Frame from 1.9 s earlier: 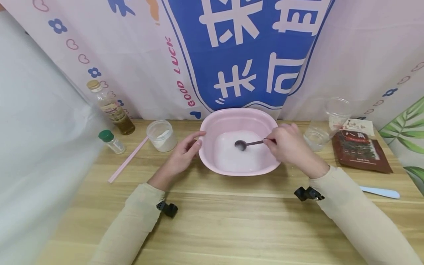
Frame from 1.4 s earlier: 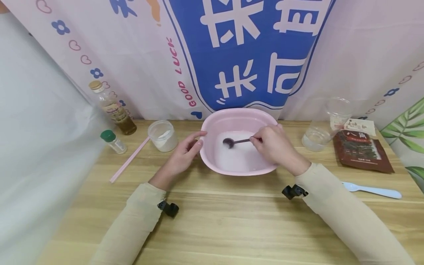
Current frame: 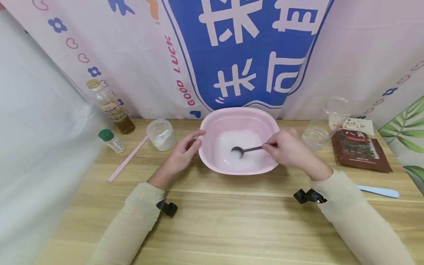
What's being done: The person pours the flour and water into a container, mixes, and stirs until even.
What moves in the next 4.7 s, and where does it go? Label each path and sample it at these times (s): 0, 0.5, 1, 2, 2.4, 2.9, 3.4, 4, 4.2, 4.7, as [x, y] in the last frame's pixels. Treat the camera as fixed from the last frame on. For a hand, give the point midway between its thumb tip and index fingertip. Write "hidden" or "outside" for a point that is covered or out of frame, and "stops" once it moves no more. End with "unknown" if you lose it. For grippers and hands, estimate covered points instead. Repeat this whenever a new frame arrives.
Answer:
dark brown long-handled spoon: [252, 149] [254, 140] [255, 145] [247, 146] [257, 139] [261, 140] [259, 144] [262, 139] [261, 145] [248, 149]
right hand: [257, 148] [257, 140] [260, 143] [253, 145] [261, 138] [267, 140] [265, 144] [268, 140] [268, 143] [254, 148]

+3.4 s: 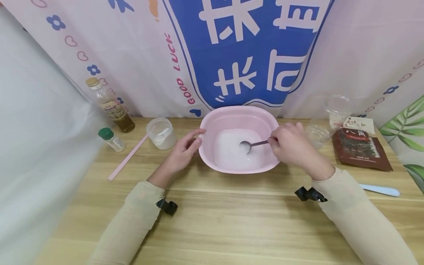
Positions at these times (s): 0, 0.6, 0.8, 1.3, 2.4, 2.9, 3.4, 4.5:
dark brown long-handled spoon: [260, 143] [263, 138] [261, 144] [248, 148] [238, 143] [255, 139] [238, 148] [244, 145]
right hand: [265, 143] [268, 138] [268, 142] [254, 147] [242, 144] [257, 139] [242, 147] [248, 142]

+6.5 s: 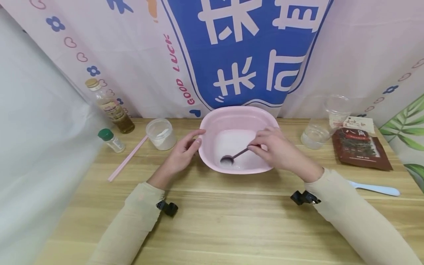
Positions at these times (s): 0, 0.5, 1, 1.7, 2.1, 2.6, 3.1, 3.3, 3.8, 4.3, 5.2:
dark brown long-handled spoon: [241, 152] [246, 133] [255, 150] [263, 135] [255, 153] [257, 134] [237, 142] [241, 150] [268, 135] [236, 151] [236, 145]
right hand: [244, 150] [246, 133] [257, 146] [265, 135] [259, 150] [258, 134] [239, 144] [245, 151] [267, 137] [239, 151] [239, 147]

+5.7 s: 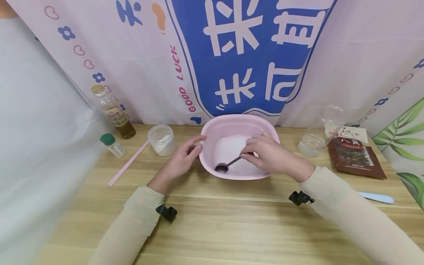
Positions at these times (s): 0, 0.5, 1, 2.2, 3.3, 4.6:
dark brown long-handled spoon: [235, 160] [242, 142] [263, 151] [255, 140] [263, 140] [236, 158]
right hand: [236, 158] [241, 141] [262, 148] [253, 141] [261, 141] [241, 156]

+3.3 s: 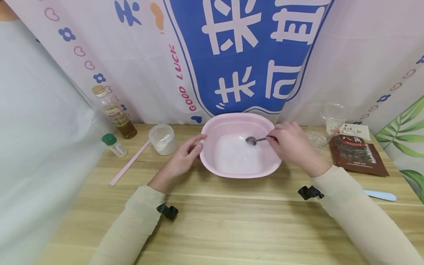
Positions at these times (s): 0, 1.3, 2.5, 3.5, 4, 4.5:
dark brown long-handled spoon: [263, 138] [236, 157] [246, 146] [250, 157] [262, 152] [276, 148]
right hand: [261, 140] [241, 154] [248, 145] [253, 156] [265, 155] [290, 155]

